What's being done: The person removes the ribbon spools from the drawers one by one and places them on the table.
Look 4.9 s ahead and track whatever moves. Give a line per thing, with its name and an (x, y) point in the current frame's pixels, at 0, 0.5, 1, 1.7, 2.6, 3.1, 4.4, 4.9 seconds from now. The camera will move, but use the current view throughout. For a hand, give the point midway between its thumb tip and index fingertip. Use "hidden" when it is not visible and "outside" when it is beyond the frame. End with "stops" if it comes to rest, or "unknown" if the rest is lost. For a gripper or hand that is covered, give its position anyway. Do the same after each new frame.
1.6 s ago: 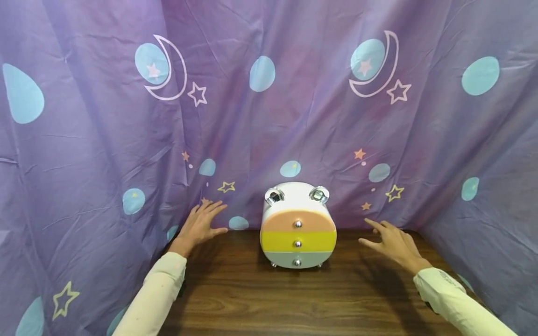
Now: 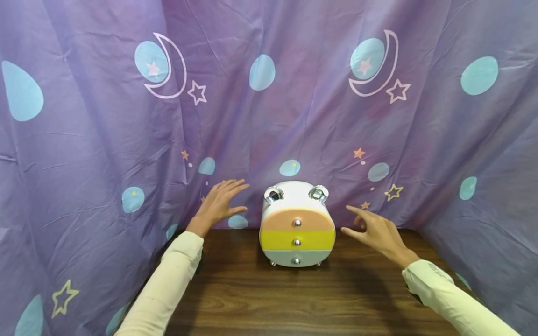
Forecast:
left hand: (256, 197) (265, 193) (273, 192) (280, 194) stops
right hand: (350, 217) (342, 215) (332, 214) (318, 216) (310, 221) (306, 222) (305, 224) (307, 228)

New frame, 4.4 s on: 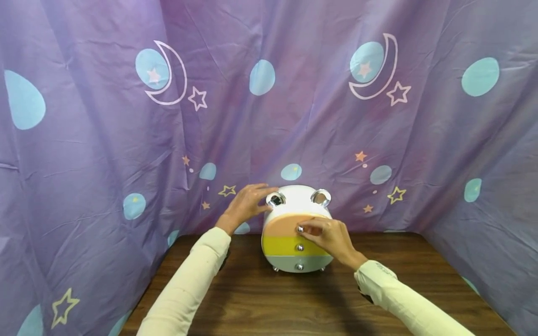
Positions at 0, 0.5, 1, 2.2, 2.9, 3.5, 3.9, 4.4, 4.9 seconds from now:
peach-orange drawer with silver knob: (298, 227) (299, 229) (299, 231) (300, 239) (300, 242) stops
right hand: (307, 228) (309, 232) (310, 235) (310, 244) (311, 249) (312, 254) (313, 257) (313, 257) (313, 247)

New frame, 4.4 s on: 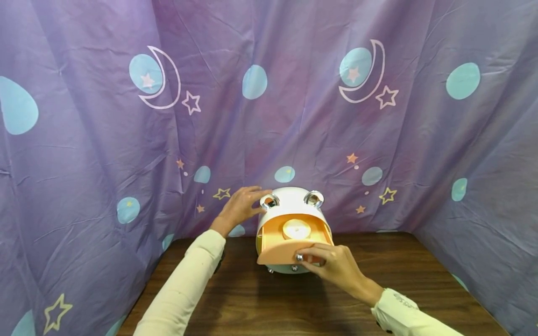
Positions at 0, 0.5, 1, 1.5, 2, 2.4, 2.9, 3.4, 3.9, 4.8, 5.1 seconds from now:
cream ribbon spool: (297, 230) (297, 230) (297, 230) (297, 230) (291, 227) (293, 228) (294, 228) (298, 229) (300, 228) (312, 218) (322, 218)
right hand: (306, 256) (305, 247) (310, 228) (306, 221) (304, 225) (306, 230) (305, 230) (309, 230) (312, 232) (317, 217) (327, 218)

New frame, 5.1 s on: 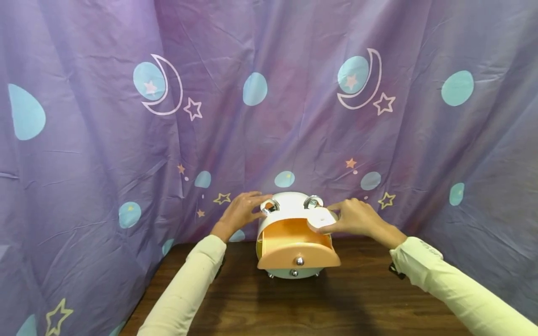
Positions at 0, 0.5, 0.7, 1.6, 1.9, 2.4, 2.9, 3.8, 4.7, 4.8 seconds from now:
cream ribbon spool: (322, 220) (343, 223) (351, 226) (366, 251) (368, 258) (369, 266) stops
right hand: (326, 221) (348, 226) (354, 226) (370, 251) (373, 257) (374, 264) (376, 261) (376, 237) (365, 222) (363, 222)

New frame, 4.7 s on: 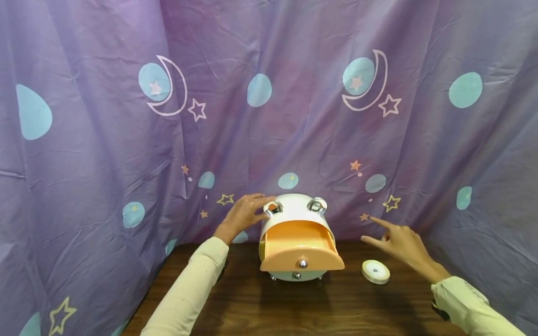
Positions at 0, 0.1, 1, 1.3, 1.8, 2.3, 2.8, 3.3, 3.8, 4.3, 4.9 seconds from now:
right hand: (370, 225) (367, 225) (347, 226) (338, 229) (325, 235) (313, 253) (308, 263) (309, 262) (308, 257) (308, 253) (306, 245)

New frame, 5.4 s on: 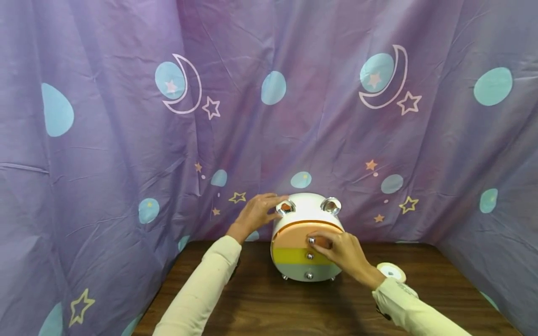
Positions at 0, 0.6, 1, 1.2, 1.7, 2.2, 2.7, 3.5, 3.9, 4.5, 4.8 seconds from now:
yellow drawer with silver knob: (307, 256) (307, 256) (307, 256) (307, 256) (307, 256) (307, 256) (308, 254) (309, 259) (312, 264) (315, 272) (316, 275)
right hand: (317, 239) (316, 235) (316, 235) (316, 236) (319, 246) (320, 254) (316, 254) (317, 261) (319, 266) (321, 279) (322, 284)

